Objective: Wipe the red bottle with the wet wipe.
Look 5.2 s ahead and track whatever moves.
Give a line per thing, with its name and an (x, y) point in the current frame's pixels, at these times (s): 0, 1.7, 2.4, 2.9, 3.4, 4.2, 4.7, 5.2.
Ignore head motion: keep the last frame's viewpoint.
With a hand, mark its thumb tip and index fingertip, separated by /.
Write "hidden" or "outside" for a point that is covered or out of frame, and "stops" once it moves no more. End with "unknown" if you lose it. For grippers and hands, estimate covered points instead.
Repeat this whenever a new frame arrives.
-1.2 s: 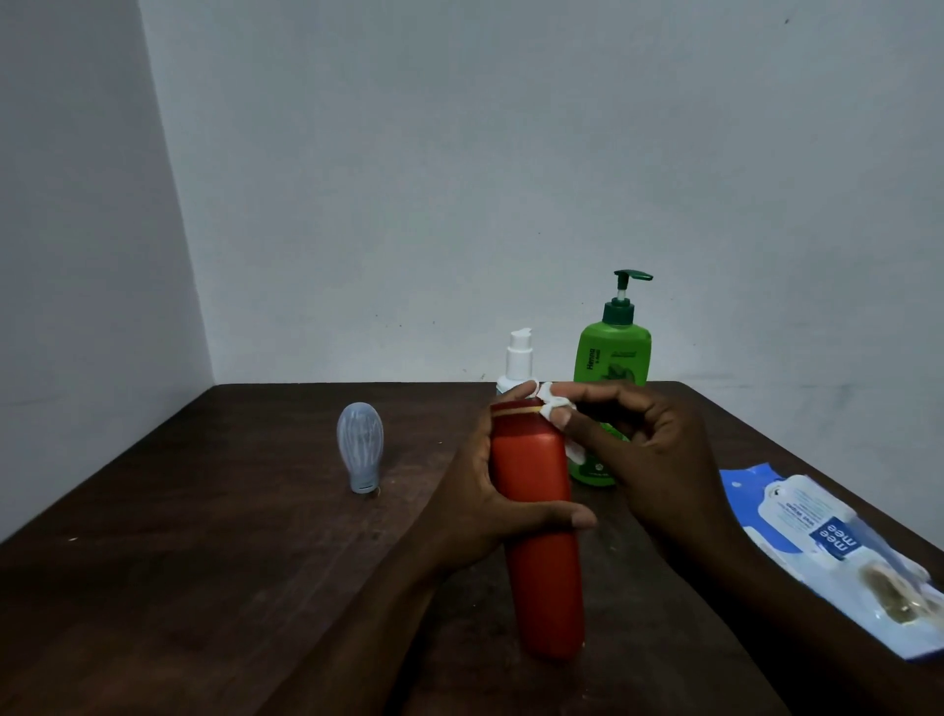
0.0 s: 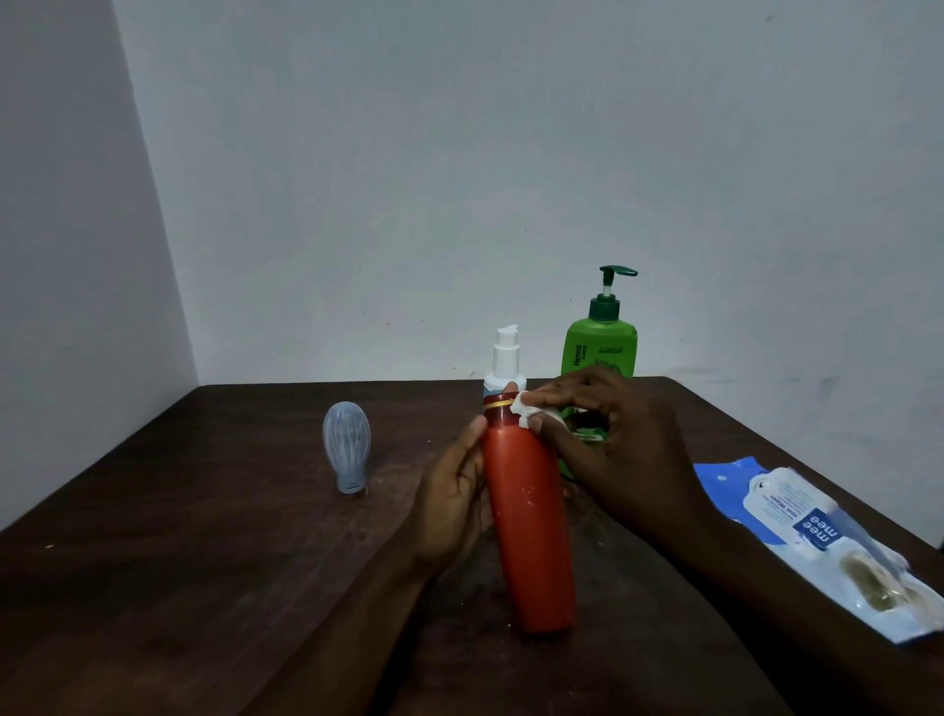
red shampoo bottle: (529, 517) (514, 509) (511, 501) hidden hidden (511, 504) (508, 492) (522, 490)
white wet wipe: (528, 410) (484, 503) (482, 527) hidden hidden (478, 441) (488, 559) (533, 571)
left hand: (490, 443)/(517, 430) (478, 419)/(531, 434) (469, 415)/(529, 434) unknown
right hand: (536, 417)/(527, 394) (503, 509)/(480, 497) (519, 537)/(477, 522) unknown

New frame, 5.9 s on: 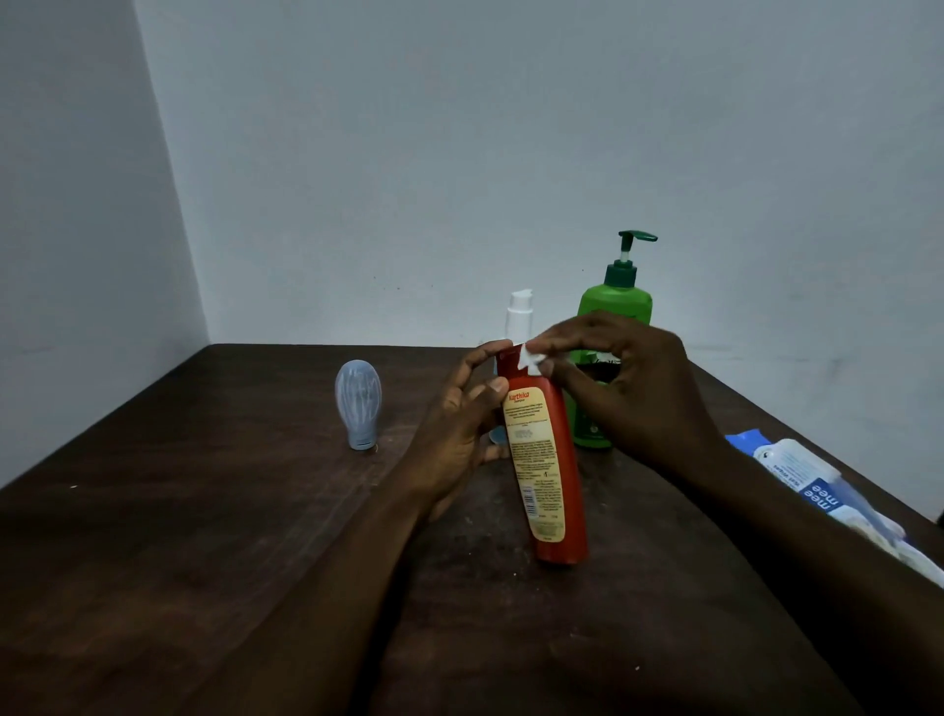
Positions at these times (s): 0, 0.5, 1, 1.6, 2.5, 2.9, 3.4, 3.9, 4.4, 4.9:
red shampoo bottle: (541, 458) (540, 459) (536, 454) (544, 457) (532, 452) (531, 456) (526, 455) (533, 451) (526, 455) (491, 407)
white wet wipe: (531, 360) (544, 361) (573, 533) (521, 394) (520, 531) (570, 549) (563, 552) (545, 553) (560, 481) (562, 425)
left hand: (507, 385)/(511, 349) (507, 384)/(507, 347) (502, 383)/(502, 348) (496, 375)/(510, 335) (508, 390)/(500, 343) (502, 389)/(494, 346) (498, 387)/(494, 350) (514, 396)/(519, 382) (503, 395)/(531, 399) (469, 376)/(494, 373)
right hand: (551, 357)/(537, 340) (562, 367)/(555, 347) (574, 549)/(557, 524) (536, 400)/(523, 383) (527, 550)/(514, 559) (571, 569)/(564, 543) (586, 573)/(555, 552) (570, 570)/(541, 539) (564, 487)/(553, 464) (566, 437)/(565, 406)

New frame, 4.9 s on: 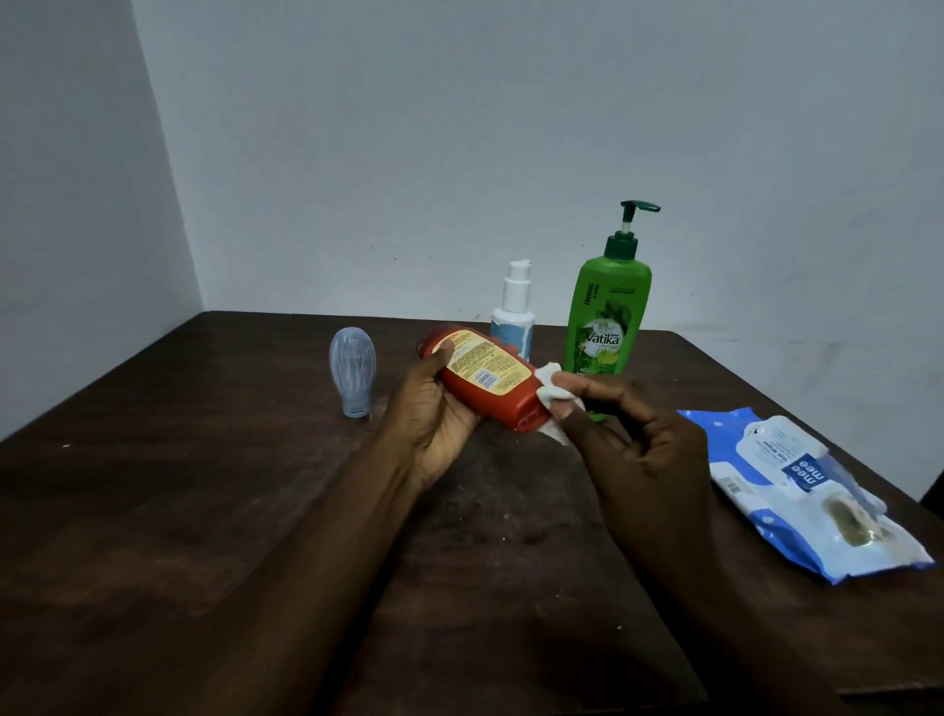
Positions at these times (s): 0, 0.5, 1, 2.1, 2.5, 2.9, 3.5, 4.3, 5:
red shampoo bottle: (485, 378) (476, 371) (482, 377) (477, 374) (479, 374) (498, 381) (521, 393) (523, 411) (536, 417)
white wet wipe: (555, 394) (497, 402) (565, 392) (546, 377) (510, 425) (558, 402) (555, 309) (498, 333) (577, 344)
left hand: (463, 345)/(489, 344) (453, 349)/(478, 346) (458, 350)/(480, 347) (449, 345)/(472, 343) (448, 347)/(463, 346) (482, 345)/(490, 327) (527, 369)/(528, 332) (529, 378)/(531, 345) (535, 418)/(544, 364)
right hand: (558, 406)/(559, 376) (516, 433)/(500, 404) (578, 408)/(582, 373) (554, 405)/(550, 373) (531, 464)/(516, 436) (566, 420)/(566, 387) (566, 316)/(566, 289) (515, 318)/(492, 300) (616, 363)/(590, 334)

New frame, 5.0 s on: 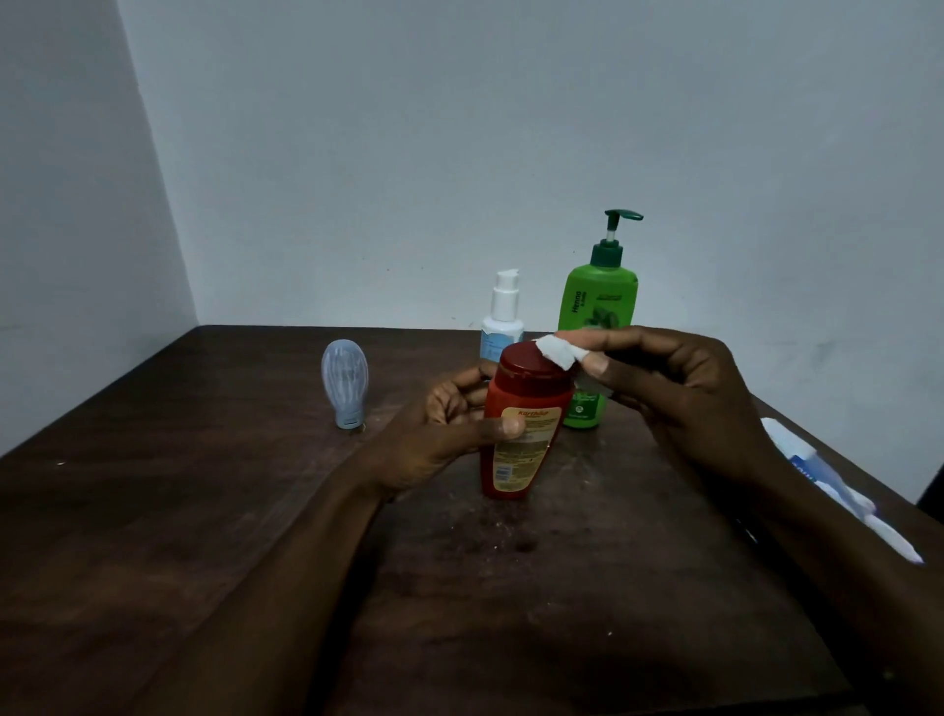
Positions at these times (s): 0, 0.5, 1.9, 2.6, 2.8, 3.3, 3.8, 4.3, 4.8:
red shampoo bottle: (524, 424) (525, 428) (507, 429) (521, 412) (520, 412) (518, 411) (521, 418) (511, 448) (524, 413)
white wet wipe: (561, 351) (506, 374) (477, 336) (565, 294) (564, 321) (561, 340) (498, 325) (531, 320) (560, 317)
left hand: (522, 425)/(531, 371) (521, 434)/(537, 380) (506, 405)/(521, 369) (521, 403)/(526, 362) (519, 401)/(522, 358) (518, 395)/(524, 352) (520, 396)/(526, 354) (503, 410)/(513, 386) (520, 408)/(525, 367)
right hand: (599, 369)/(573, 341) (518, 353)/(496, 354) (502, 368)/(490, 347) (577, 291)/(578, 258) (577, 315)/(564, 288) (573, 348)/(580, 316) (505, 304)/(477, 321) (505, 403)/(490, 408) (572, 315)/(541, 301)

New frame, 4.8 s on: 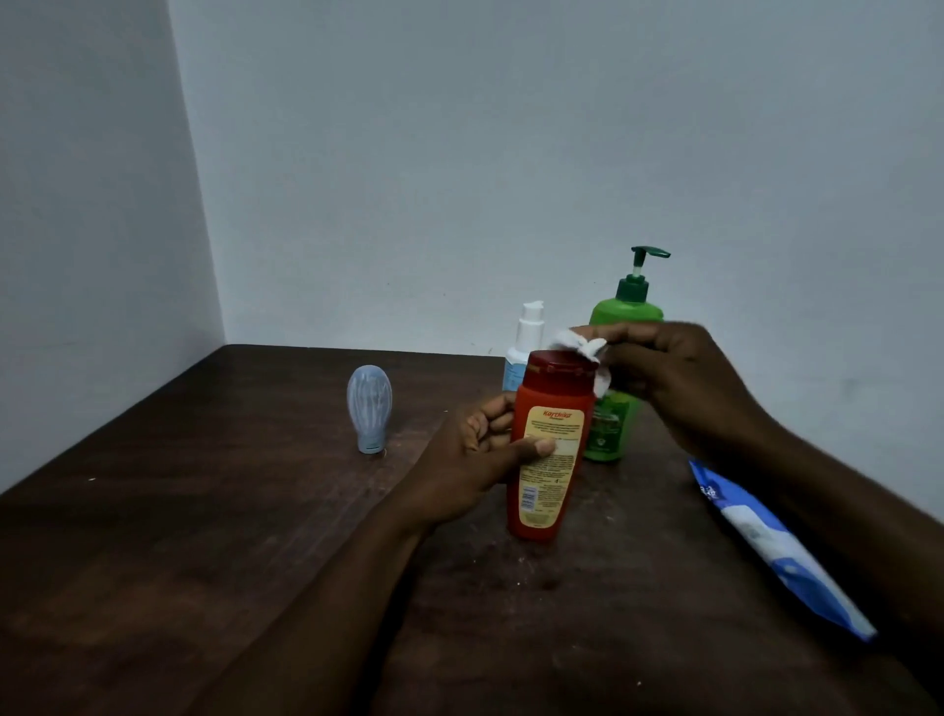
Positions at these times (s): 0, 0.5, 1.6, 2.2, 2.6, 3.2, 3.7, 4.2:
red shampoo bottle: (549, 447) (545, 447) (542, 442) (543, 441) (543, 440) (525, 442) (508, 439) (492, 433)
white wet wipe: (587, 353) (585, 446) (584, 437) (592, 369) (588, 400) (552, 357) (532, 385) (509, 516)
left hand: (545, 443)/(550, 400) (545, 437)/(545, 393) (541, 440)/(539, 394) (539, 437)/(528, 392) (538, 423)/(523, 372) (521, 401)/(523, 364) (482, 391)/(510, 381) (458, 382)/(512, 385)
right hand: (600, 352)/(569, 337) (586, 449)/(584, 409) (585, 438)/(580, 415) (594, 373)/(598, 348) (586, 409)/(574, 391) (559, 355)/(564, 336) (538, 394)/(542, 374) (530, 525)/(509, 515)

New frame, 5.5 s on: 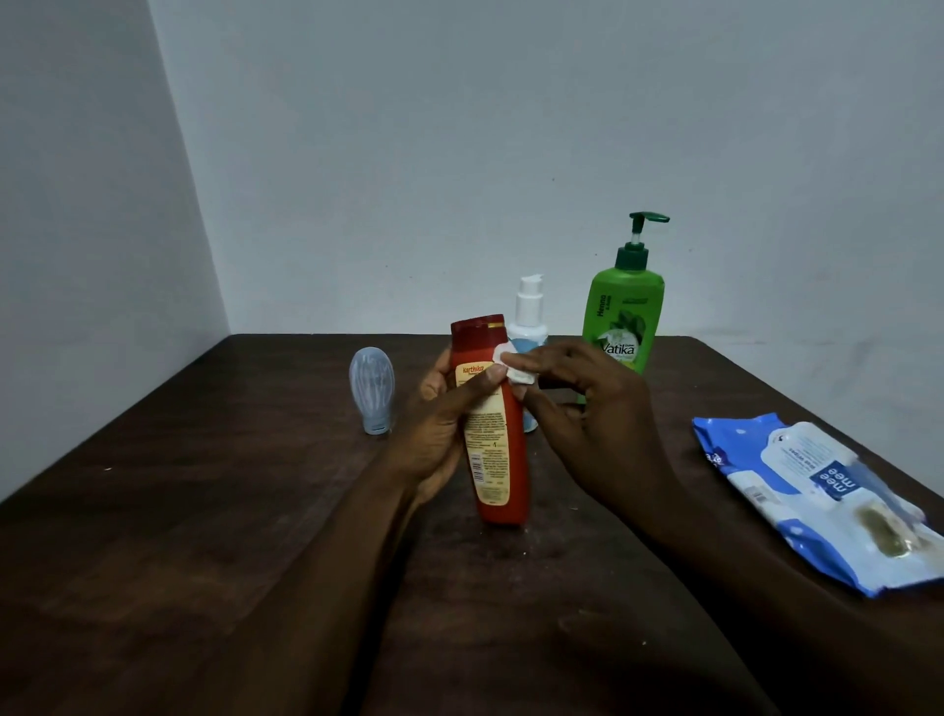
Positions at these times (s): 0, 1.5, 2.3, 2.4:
white wet wipe: (515, 365) (451, 395) (518, 452) (519, 452)
left hand: (504, 377)/(497, 345) (451, 354)/(491, 351) (444, 347)/(466, 346) (452, 362)/(471, 343)
right hand: (525, 384)/(515, 349) (468, 418)/(455, 404) (493, 472)/(513, 447) (492, 468)/(512, 446)

